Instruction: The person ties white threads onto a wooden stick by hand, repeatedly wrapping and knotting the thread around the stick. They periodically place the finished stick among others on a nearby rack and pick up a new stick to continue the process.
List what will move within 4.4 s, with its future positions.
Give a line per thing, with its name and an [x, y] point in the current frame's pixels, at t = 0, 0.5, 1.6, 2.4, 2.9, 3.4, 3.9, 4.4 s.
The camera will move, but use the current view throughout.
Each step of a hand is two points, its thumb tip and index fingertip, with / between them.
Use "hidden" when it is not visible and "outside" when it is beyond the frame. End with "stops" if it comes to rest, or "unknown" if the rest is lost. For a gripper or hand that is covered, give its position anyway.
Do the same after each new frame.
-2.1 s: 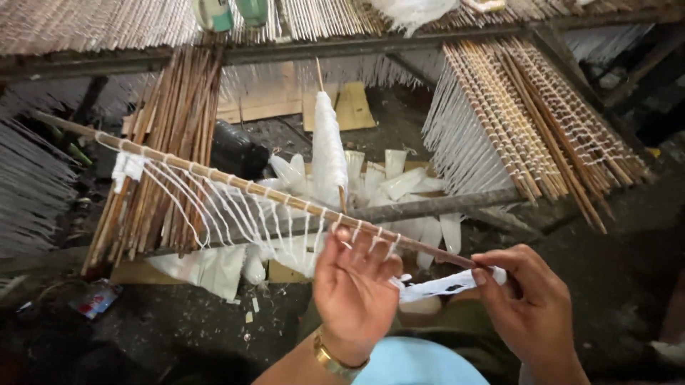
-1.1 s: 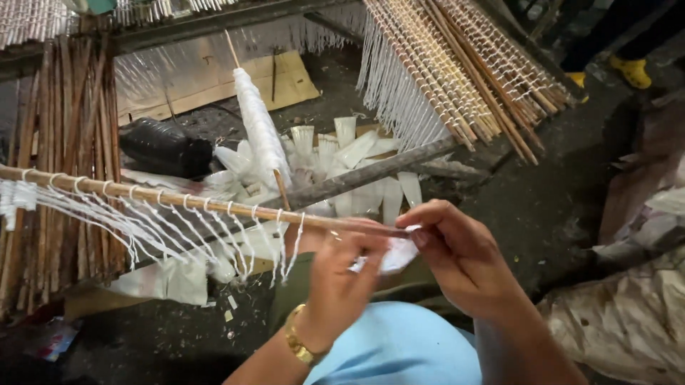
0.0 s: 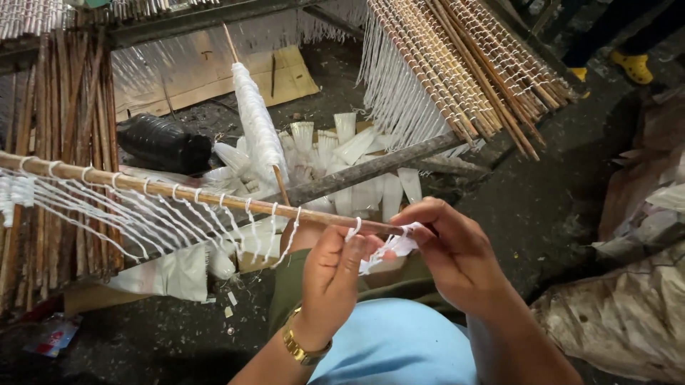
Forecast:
wooden stick with white threads: [177, 191] [167, 197] [159, 259] [243, 229] [229, 214] [182, 216] [178, 189] [200, 208]
small bundle of white threads: [392, 247] [384, 257] [348, 174] [338, 184] stops
left hand: [362, 239]/[373, 236] [359, 241]/[368, 230] [233, 271]/[252, 257] [334, 243]/[348, 236] [372, 255]/[377, 246] [323, 234]/[346, 227] [375, 245]/[377, 237] [335, 230]/[348, 218]
right hand: [418, 233]/[396, 227] [415, 236]/[395, 226] [363, 160]/[343, 162] [405, 237]/[381, 227] [393, 242]/[397, 221] [388, 236]/[394, 229] stops

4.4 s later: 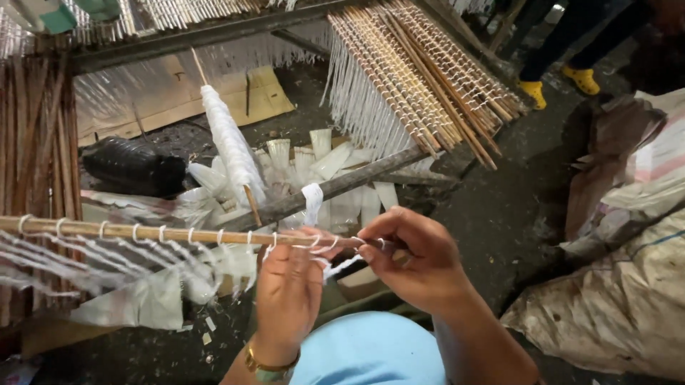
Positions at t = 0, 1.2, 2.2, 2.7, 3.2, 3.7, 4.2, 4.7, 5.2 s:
wooden stick with white threads: [166, 234] outside [365, 86] [367, 85] [373, 83] stops
small bundle of white threads: [312, 200] [312, 200] [312, 200] [312, 200] [312, 200] [320, 197] [344, 204] [337, 244] [337, 276]
left hand: [306, 248]/[319, 235] [316, 254]/[328, 263] [314, 253]/[324, 257] [317, 253]/[325, 257] [316, 252]/[325, 255] [319, 252]/[329, 256] [325, 221]/[322, 191] [327, 250]/[325, 256] [332, 281]/[334, 283]
right hand: [359, 250]/[365, 242] outside [397, 147]/[390, 136] [397, 148]/[398, 142] [301, 189]/[308, 171] [313, 175]/[303, 165] [363, 180]/[351, 159] [434, 139]/[436, 124] [503, 123]/[500, 125]

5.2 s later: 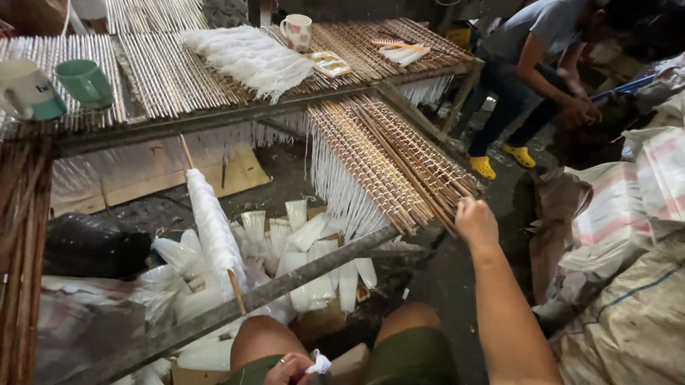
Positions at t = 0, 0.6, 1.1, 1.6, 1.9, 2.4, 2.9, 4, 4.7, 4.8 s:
small bundle of white threads: [318, 364] [312, 322] [299, 326] [322, 312] [324, 321] [336, 362] [246, 362] [333, 349] [335, 339] [327, 343]
reddish-brown wooden stick: [412, 155] [542, 352] [447, 383] outside outside [463, 327] [280, 354] [244, 340] [263, 312] [255, 313]
left hand: [313, 370]/[315, 372] [311, 333]/[312, 327] [298, 330]/[299, 329] [319, 324]/[325, 315] [324, 336]/[324, 324] [332, 366]/[324, 356] [226, 356]/[231, 342] [322, 345]/[330, 340] [321, 333]/[331, 328] [333, 342]/[331, 330]
right hand: [462, 202]/[460, 203] [352, 345]/[354, 346] [346, 354]/[348, 359] [355, 358]/[364, 367] [355, 357]/[357, 363] [360, 361]/[368, 351] [428, 330]/[424, 329] [347, 335]/[340, 331] [352, 325]/[348, 322] [352, 325]/[346, 322]

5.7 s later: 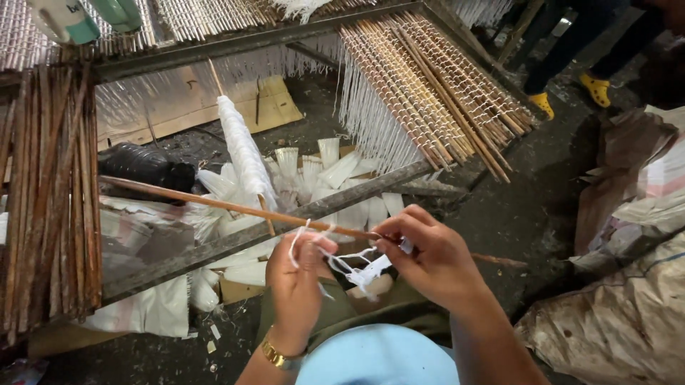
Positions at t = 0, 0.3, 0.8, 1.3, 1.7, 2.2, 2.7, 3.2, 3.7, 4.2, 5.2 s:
small bundle of white threads: [371, 269] [381, 258] [381, 258] [383, 266] [363, 263] [357, 276] [375, 265] [406, 245] [386, 284] [371, 275] [363, 271]
reddish-brown wooden stick: [305, 222] [294, 231] [290, 234] [272, 233] [305, 236] [301, 235] [336, 239] [384, 183] [360, 253] [268, 255] [264, 239]
left hand: [318, 244]/[331, 245] [367, 263]/[371, 258] [362, 259]/[370, 255] [375, 266]/[381, 257] [337, 260]/[336, 235] [292, 245]/[309, 252] [214, 243]/[228, 252] [215, 260]/[239, 279] [356, 264]/[370, 252] [376, 281]/[376, 267] [334, 264]/[340, 253]
right hand: [378, 245]/[374, 237] [381, 246]/[371, 238] [388, 239]/[372, 236] [398, 246]/[378, 241] [391, 253]/[376, 242] [369, 252]/[354, 242] [402, 244]/[392, 239] [470, 207]/[455, 190] [408, 265]/[390, 249] [392, 264]/[385, 248] [394, 260]/[385, 253]

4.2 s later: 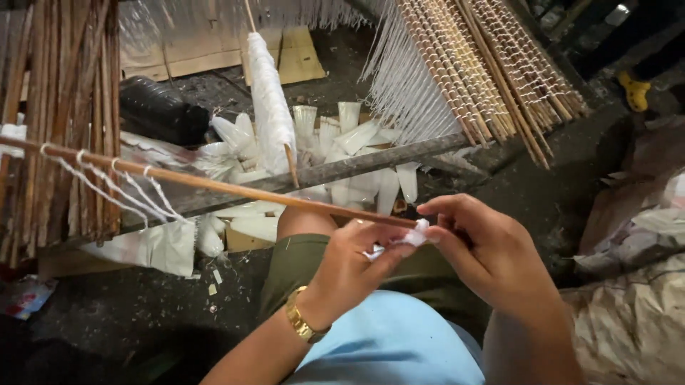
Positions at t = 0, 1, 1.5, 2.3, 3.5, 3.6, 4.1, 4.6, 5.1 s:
small bundle of white threads: [405, 238] [396, 233] [411, 237] [405, 232] [390, 243] [382, 243] [426, 230] [471, 229] [414, 258]
reddish-brown wooden stick: [300, 203] [297, 186] [300, 183] [295, 185] [269, 181] [293, 186] [384, 182] [408, 159] [289, 221]
left hand: [409, 245]/[410, 231] [367, 221]/[373, 212] [391, 231]/[391, 230] [396, 237]/[404, 232] [308, 204]/[323, 210] [273, 197]/[292, 196] [227, 182]/[242, 200] [335, 228]/[340, 230] [390, 244]/[401, 222]
right hand: [431, 229]/[424, 213] [431, 226]/[423, 218] [439, 227]/[422, 217] [418, 229]/[416, 221] [414, 227]/[389, 210] [422, 227]/[401, 210] [480, 209]/[465, 190] [543, 199]/[523, 185] [459, 232]/[440, 220]

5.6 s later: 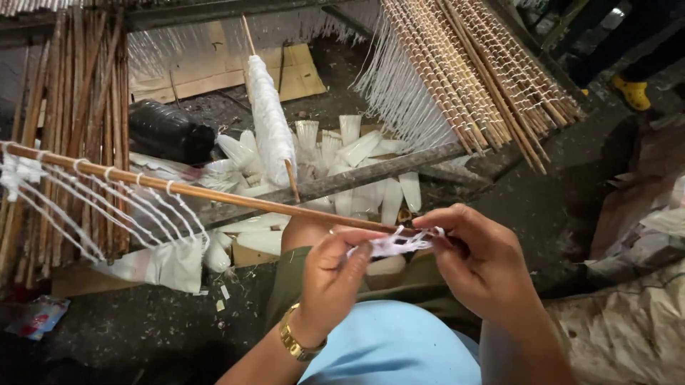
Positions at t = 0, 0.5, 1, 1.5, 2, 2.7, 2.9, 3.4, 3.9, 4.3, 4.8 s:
small bundle of white threads: [398, 245] [388, 257] [401, 250] [401, 247] [401, 251] [404, 248] [394, 251] [404, 248] [409, 258] [397, 246] [412, 246]
reddish-brown wooden stick: [273, 206] [266, 213] [267, 226] [265, 211] [264, 204] [268, 209] [268, 211] [266, 209] [267, 203] [264, 210] [269, 204]
left hand: [371, 246]/[383, 239] [364, 234]/[385, 221] [387, 254]/[393, 247] [405, 261]/[404, 256] [395, 257]/[396, 247] [403, 262]/[397, 250] [358, 242]/[378, 234] [395, 257]/[404, 248] [397, 256]/[400, 254] [371, 241]/[382, 228] [399, 254]/[401, 245]
right hand: [435, 239]/[418, 229] [422, 235]/[412, 231] [413, 247]/[406, 232] [412, 253]/[410, 226] [424, 244]/[408, 227] [422, 249]/[408, 227] [421, 247]/[409, 228] [414, 249]/[409, 226] [417, 246]/[412, 225] [415, 243]/[412, 227] [433, 238]/[414, 222]

